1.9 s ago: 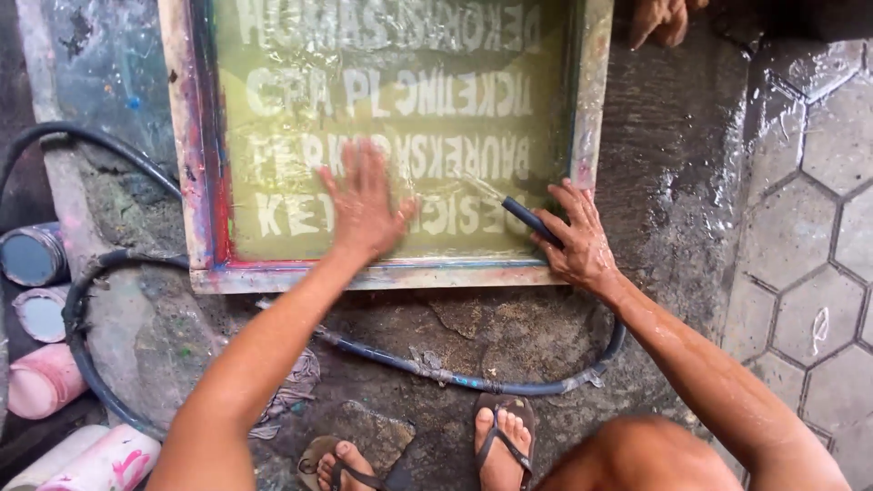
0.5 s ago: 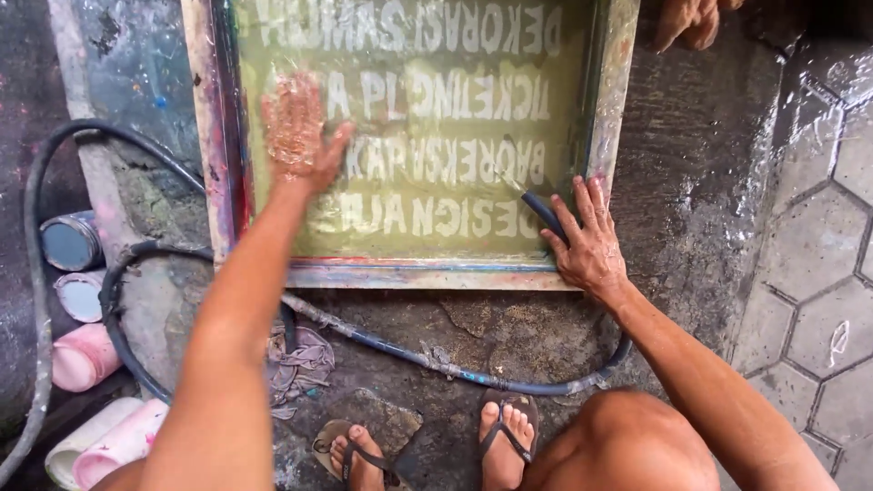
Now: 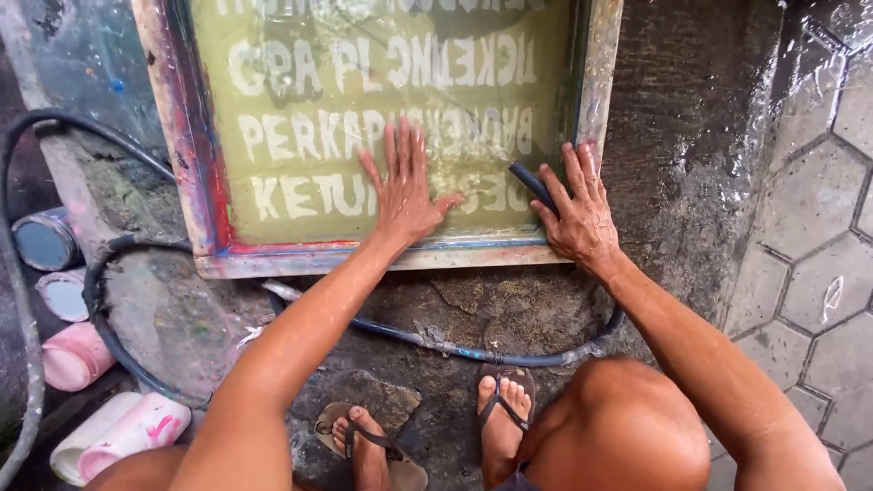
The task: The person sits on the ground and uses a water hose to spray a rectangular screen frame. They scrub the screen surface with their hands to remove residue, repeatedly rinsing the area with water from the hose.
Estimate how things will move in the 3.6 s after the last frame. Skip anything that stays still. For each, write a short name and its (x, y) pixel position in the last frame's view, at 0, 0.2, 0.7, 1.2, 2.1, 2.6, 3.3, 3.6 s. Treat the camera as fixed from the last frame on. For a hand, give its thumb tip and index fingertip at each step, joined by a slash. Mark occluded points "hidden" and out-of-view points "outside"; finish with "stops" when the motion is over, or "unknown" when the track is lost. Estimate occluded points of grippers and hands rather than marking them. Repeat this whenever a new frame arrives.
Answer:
left hand: (466, 196)/(419, 126) (454, 203)/(437, 163) (441, 190)/(435, 200) (442, 186)/(435, 200) (439, 191)/(433, 203) (401, 179)/(385, 143) (396, 37)/(368, 21) (425, 130)/(380, 85)

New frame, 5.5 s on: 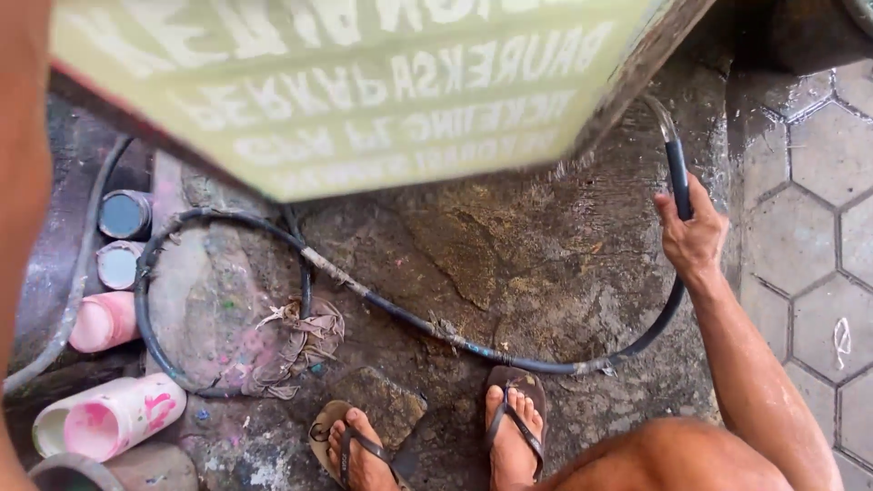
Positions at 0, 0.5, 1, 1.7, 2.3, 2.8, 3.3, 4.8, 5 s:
wooden screen-printing frame with green lettered mesh: hidden hidden (381, 129) (384, 124) (386, 131) (398, 126) (398, 133) (378, 136) (381, 130)
dark blue water hose with taped joints: (443, 333) (442, 316) (437, 288) (437, 281) (440, 293) (435, 296) (434, 303) (436, 299) (434, 290)
right hand: (659, 194)/(673, 179) (581, 189)/(592, 168) (556, 181)/(565, 155) (554, 180)/(563, 159) (561, 184)/(567, 162) (554, 179)/(565, 159) (551, 180)/(563, 156) (558, 189)/(564, 164) (557, 184)/(563, 162)

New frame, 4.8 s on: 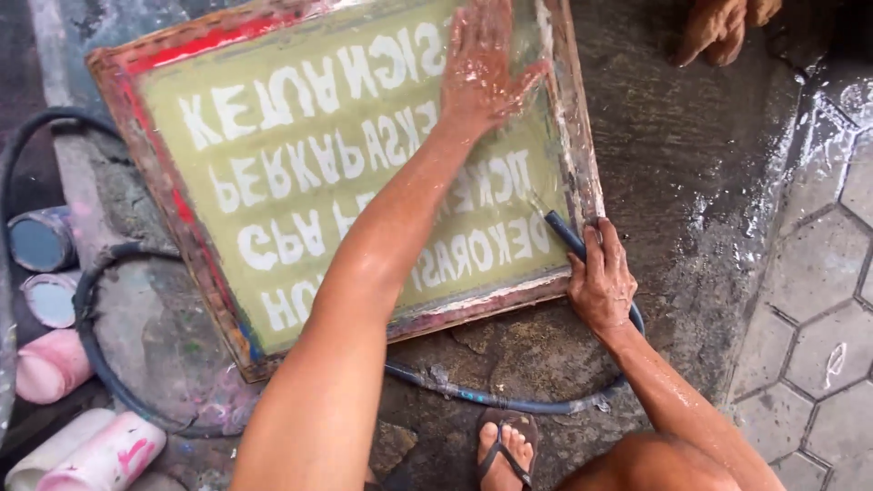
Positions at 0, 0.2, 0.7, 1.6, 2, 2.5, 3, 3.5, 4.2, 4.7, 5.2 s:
wooden screen-printing frame with green lettered mesh: (357, 166) (361, 160) (368, 155) (357, 167) (373, 160) (372, 161) (372, 212) (374, 248) (379, 190) (384, 134) (385, 144)
dark blue water hose with taped joints: (439, 386) (437, 379) (439, 373) (438, 374) (437, 374) (438, 376) (436, 377) (463, 385) (438, 364) (434, 373) (427, 367)
left hand: (548, 66)/(501, 3) (545, 102)/(508, 33) (318, 203)/(256, 156) (509, 244)/(446, 189) (343, 95)/(279, 40) (416, 85)/(349, 29) (338, 64)/(274, 31) (304, 116)/(266, 136) unknown
right hand: (580, 247)/(592, 223) (579, 243)/(591, 220) (573, 247)/(590, 222) (577, 244)/(591, 221) (580, 244)/(593, 220) (579, 246)/(593, 222) (590, 270)/(602, 247) (633, 261)/(647, 242) (725, 258)/(730, 250) (576, 261)/(582, 238) (541, 241)/(546, 225)

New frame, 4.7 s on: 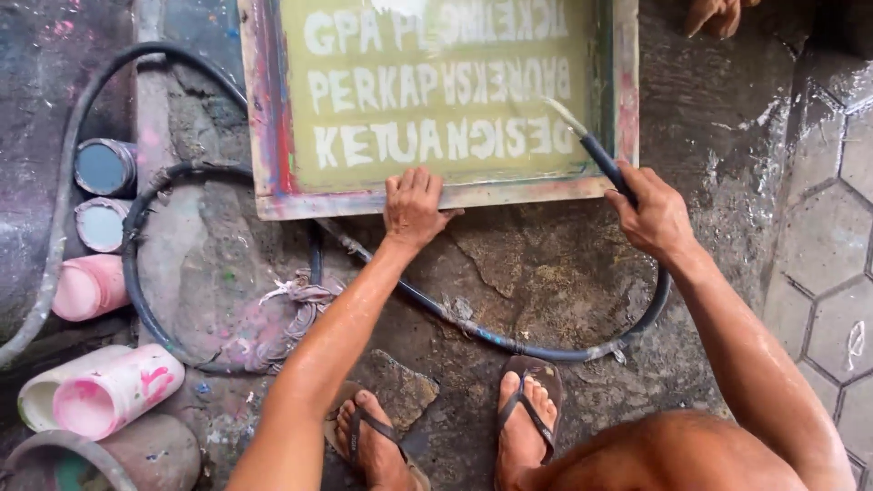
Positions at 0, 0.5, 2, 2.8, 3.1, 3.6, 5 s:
dark blue water hose with taped joints: (458, 318) (448, 326) (425, 341) stops
left hand: (459, 204)/(434, 192) (349, 253)/(317, 206) (431, 148)/(397, 90) (433, 162)/(421, 112) (414, 164)/(422, 164) (413, 158)/(422, 159) (406, 149)/(416, 153)
right hand: (608, 193)/(614, 168) (571, 187)/(576, 172) (531, 213)/(514, 186) (543, 204)/(534, 174) (548, 198)/(541, 168) stops

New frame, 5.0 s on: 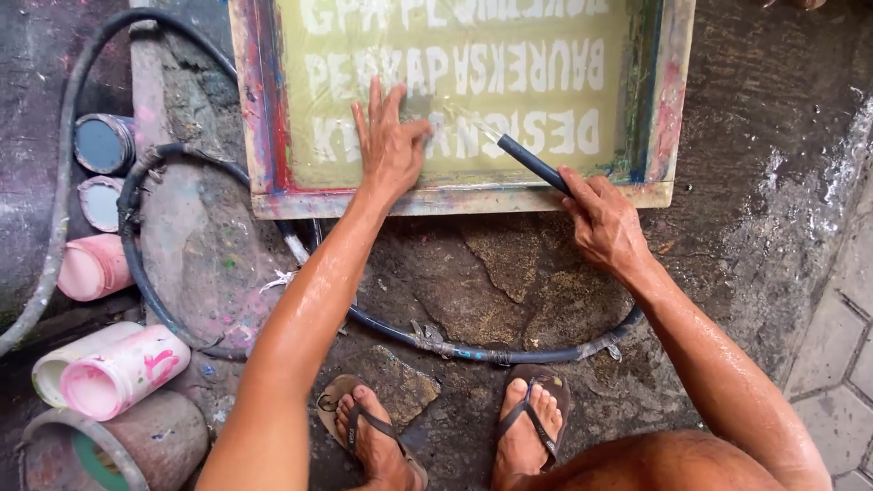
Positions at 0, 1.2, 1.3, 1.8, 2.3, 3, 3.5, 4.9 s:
left hand: (415, 134)/(426, 139) (493, 89)/(459, 30) (442, 81)/(401, 27) (396, 79)/(345, 41) (381, 83)/(339, 31) (184, 171)/(154, 151) (149, 168)/(120, 133) (294, 139)/(274, 106)
right hand: (570, 200)/(565, 164) (560, 231)/(552, 194) (565, 229)/(557, 191) (574, 207)/(575, 175) (597, 183)/(616, 139) (744, 57)/(756, 13) (784, 157)/(796, 121) (789, 56)/(836, 13)

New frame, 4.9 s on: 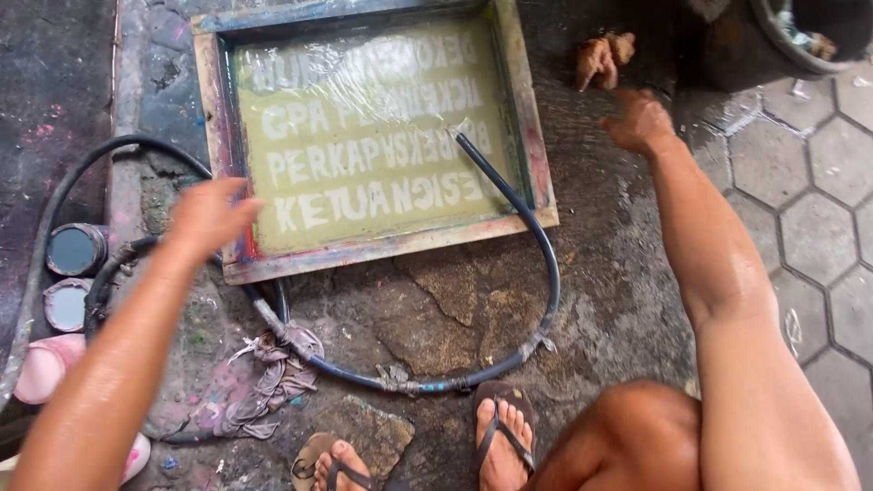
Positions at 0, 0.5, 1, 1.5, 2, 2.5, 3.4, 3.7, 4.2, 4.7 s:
crumpled orange-brown rag: (603, 59) (592, 53) (541, 48) (415, 82) (420, 83) (415, 86) (414, 85) (419, 92) (414, 90) (419, 99)
left hand: (266, 209)/(248, 190) (520, 181)/(471, 163) (535, 187)/(496, 154) (533, 199)/(493, 157) (526, 203)/(485, 163) stops
right hand: (599, 122)/(616, 97) (573, 70)/(605, 32) (534, 71)/(543, 51) (399, 69)/(399, 71) (390, 67)/(394, 73) (395, 60)/(412, 87) (396, 76)/(421, 91) (405, 67)/(429, 86) (400, 75)/(411, 90) (398, 83)/(403, 96)

